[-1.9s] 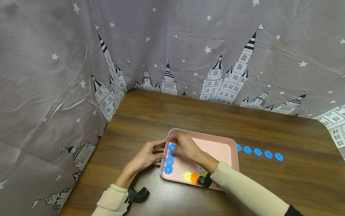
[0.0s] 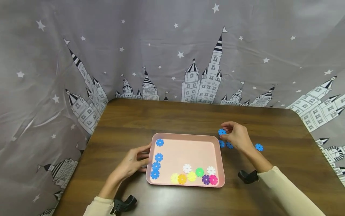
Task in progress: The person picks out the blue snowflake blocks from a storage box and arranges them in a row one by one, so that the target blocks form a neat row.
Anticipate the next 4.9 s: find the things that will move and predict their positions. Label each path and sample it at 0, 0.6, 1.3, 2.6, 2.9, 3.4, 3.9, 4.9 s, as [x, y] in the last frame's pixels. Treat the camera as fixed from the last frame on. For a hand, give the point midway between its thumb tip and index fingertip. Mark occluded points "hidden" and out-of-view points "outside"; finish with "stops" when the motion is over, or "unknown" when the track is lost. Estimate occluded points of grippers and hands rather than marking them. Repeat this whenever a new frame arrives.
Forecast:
blue snowflake block: [222, 132] [264, 143] [269, 146] stops
right hand: [215, 131] [256, 140] [260, 144] [220, 132] [206, 133] [185, 140] [170, 146] [153, 156]

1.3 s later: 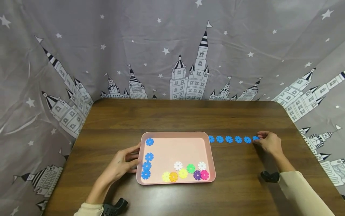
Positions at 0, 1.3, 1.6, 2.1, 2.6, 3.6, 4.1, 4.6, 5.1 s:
blue snowflake block: [149, 157] [149, 157] [149, 157] [149, 157] [149, 157] [149, 157] [149, 157] [150, 155] [177, 137]
right hand: [248, 137] [209, 128] [195, 130] [175, 138] [160, 145] [142, 156] [139, 157] [141, 154] [169, 137]

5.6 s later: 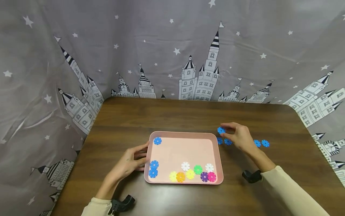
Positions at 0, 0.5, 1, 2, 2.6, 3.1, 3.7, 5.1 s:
blue snowflake block: [221, 130] [250, 136] [273, 141] [274, 142] stops
right hand: [215, 130] [244, 134] [266, 138] [267, 141] [265, 136] [223, 127] [189, 135] [155, 142]

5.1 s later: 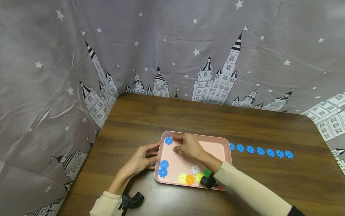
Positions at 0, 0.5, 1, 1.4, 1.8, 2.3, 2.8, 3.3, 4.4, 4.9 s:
blue snowflake block: [169, 140] [168, 142] [168, 143] [172, 142] [194, 137] [232, 137] [263, 144] [290, 151] [301, 153] [301, 154]
right hand: [167, 142] [160, 141] [158, 142] [163, 141] [186, 135] [224, 134] [254, 140] [282, 147] [292, 150] [290, 147]

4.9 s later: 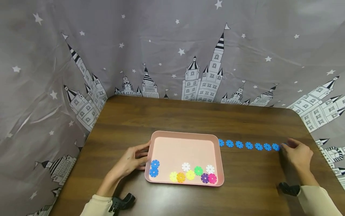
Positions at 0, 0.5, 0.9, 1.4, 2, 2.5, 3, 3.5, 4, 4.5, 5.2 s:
blue snowflake block: [155, 164] [155, 164] [155, 164] [155, 164] [155, 164] [155, 165] [154, 165] [154, 165] [166, 159] [204, 141] [264, 139]
right hand: [277, 141] [219, 133] [183, 144] [158, 157] [149, 164] [147, 163] [147, 165] [146, 165] [157, 159] [196, 140] [256, 137]

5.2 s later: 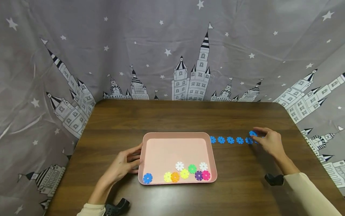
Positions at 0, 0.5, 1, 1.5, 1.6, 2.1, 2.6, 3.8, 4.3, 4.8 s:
blue snowflake block: [253, 134] [285, 137] [282, 139] [281, 140] [280, 140] stops
blue snowflake block: [148, 178] [148, 178] [148, 178] [148, 178] [148, 178] [148, 178] [148, 178] [148, 178] [147, 180] [152, 170]
right hand: [246, 132] [278, 135] [276, 137] [273, 135] [266, 131] [201, 139] [166, 159] [140, 177] [138, 180] [143, 172]

